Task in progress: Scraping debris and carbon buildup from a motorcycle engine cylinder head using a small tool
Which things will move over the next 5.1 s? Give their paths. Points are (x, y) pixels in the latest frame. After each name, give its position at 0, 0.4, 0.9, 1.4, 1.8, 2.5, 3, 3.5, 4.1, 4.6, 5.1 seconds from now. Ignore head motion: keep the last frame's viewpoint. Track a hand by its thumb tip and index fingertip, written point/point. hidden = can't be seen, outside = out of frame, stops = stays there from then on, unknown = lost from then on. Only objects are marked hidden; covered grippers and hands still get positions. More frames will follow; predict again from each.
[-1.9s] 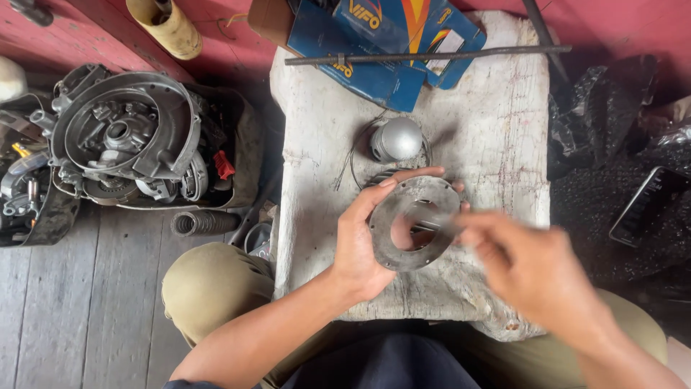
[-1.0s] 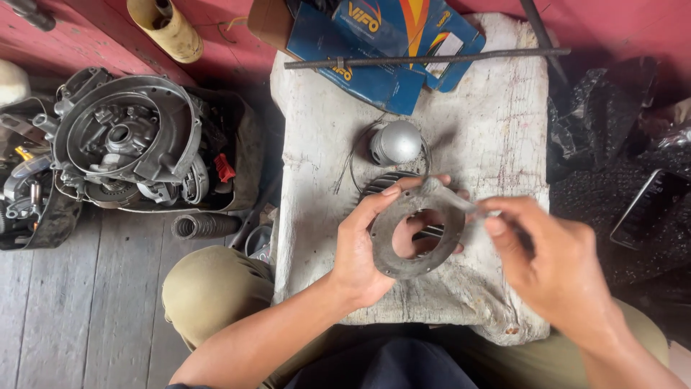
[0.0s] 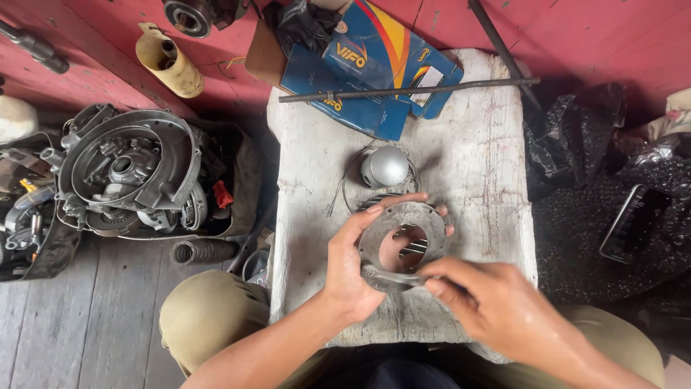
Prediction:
flat metal ring plate: (403, 246) (404, 247) (405, 250) (405, 250) (405, 251) (403, 247) (405, 246) (404, 246) (407, 248) (407, 248) (388, 230)
small toothbrush: (401, 278) (428, 242) (419, 253) (400, 275) (431, 235) (411, 270) (432, 241) (428, 251) (424, 252) (399, 281) (402, 278)
left hand: (383, 209)/(426, 197) (383, 209)/(426, 199) (386, 214)/(429, 203) (387, 214)/(431, 204) (387, 213)/(431, 203) (385, 215)/(430, 203) (385, 215)/(430, 203) (387, 215)/(430, 203) (388, 215)/(430, 204) (389, 213)/(431, 204) (363, 199)/(406, 182)
right hand: (436, 284)/(427, 274) (453, 266)/(451, 263) (445, 272)/(445, 274) (437, 282)/(440, 287) (456, 264)/(451, 268) (448, 279)/(446, 281) (458, 267)/(457, 270) (454, 272)/(457, 278) (450, 274)/(452, 275) (435, 288)/(438, 289) (434, 289)/(439, 290)

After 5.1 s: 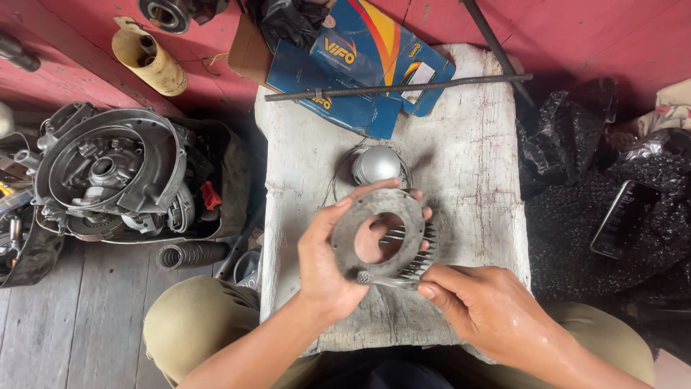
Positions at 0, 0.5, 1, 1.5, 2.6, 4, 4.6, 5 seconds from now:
flat metal ring plate: (378, 236) (382, 240) (406, 262) (388, 242) (349, 223) (344, 218) stops
small toothbrush: (393, 282) (389, 286) (407, 255) (390, 285) (400, 270) (413, 243) (412, 245) (393, 271)
left hand: (351, 204)/(396, 185) (354, 209)/(396, 190) (387, 225)/(431, 215) (363, 207)/(405, 194) (305, 193)/(349, 165) (296, 193)/(339, 161) stops
right hand: (426, 292)/(431, 293) (420, 293)/(430, 297) (437, 272)/(440, 273) (422, 293)/(428, 291) (430, 279)/(435, 283) (440, 265)/(447, 271) (439, 266)/(446, 269) (425, 282)/(430, 285)

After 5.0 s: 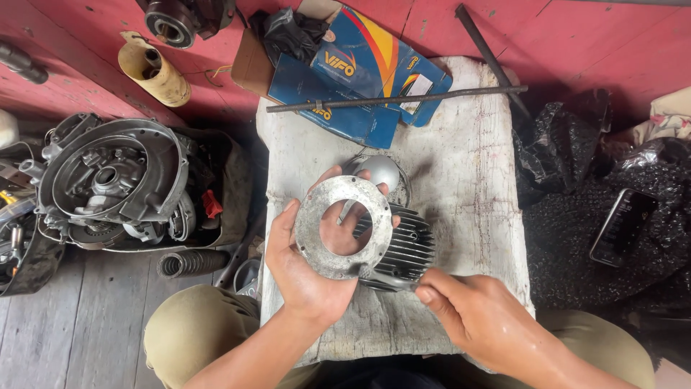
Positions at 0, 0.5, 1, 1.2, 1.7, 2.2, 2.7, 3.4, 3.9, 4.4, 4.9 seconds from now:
small toothbrush: (393, 281) (401, 270) (406, 259) (409, 257) (400, 269) (406, 263) (407, 261) (407, 260) (408, 259) (399, 272) (408, 263)
right hand: (425, 291)/(430, 295) (429, 287)/(436, 287) (436, 281)/(444, 285) (438, 278)/(446, 282) (432, 285)/(440, 287) (436, 281)/(444, 286) (438, 279)/(448, 287) (438, 280)/(448, 286) (440, 280)/(449, 285) (435, 286)/(443, 289) (441, 279)/(445, 288)

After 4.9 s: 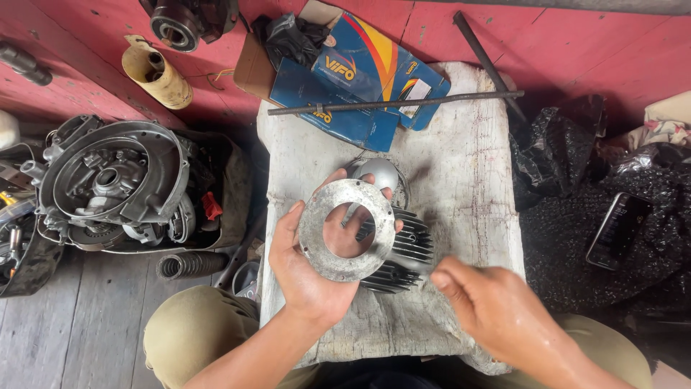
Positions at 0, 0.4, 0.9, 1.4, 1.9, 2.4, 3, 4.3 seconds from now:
small toothbrush: (407, 264) (404, 270) (405, 267) (412, 252) (410, 260) (400, 273) (402, 272) (415, 252)

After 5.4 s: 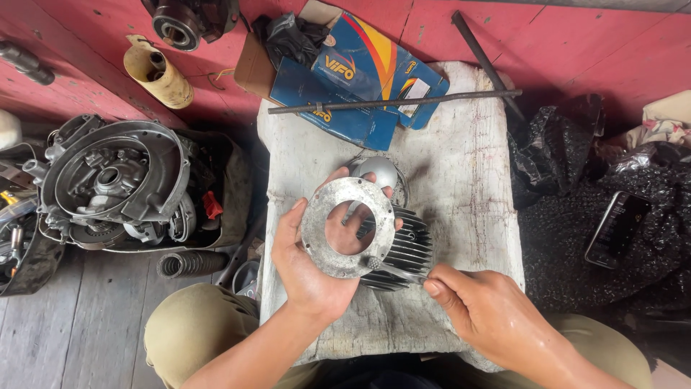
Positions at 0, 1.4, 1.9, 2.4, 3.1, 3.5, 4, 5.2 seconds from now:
flat metal ring plate: (348, 227) (348, 228) (348, 228) (354, 232) (397, 263) stops
small toothbrush: (398, 272) (410, 256) (402, 270) (395, 281) (399, 274) (399, 275) (399, 275) (405, 260)
left hand: (304, 202)/(344, 175) (304, 202)/(343, 175) (304, 202)/(344, 175) (316, 203)/(356, 179) (380, 227)/(418, 218) stops
right hand: (430, 291)/(437, 292) (439, 276)/(448, 282) (433, 285)/(441, 292) (426, 291)/(429, 288) (429, 283)/(434, 287) (429, 286)/(435, 288) (428, 285)/(433, 285) (435, 281)/(437, 276)

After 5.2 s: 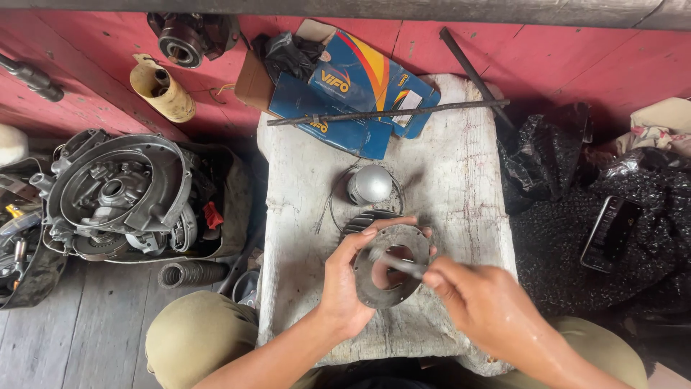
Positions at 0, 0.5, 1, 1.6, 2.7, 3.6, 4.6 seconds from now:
small toothbrush: (401, 264) (402, 269) (394, 277) (400, 264) (402, 267) (394, 279) (402, 261)

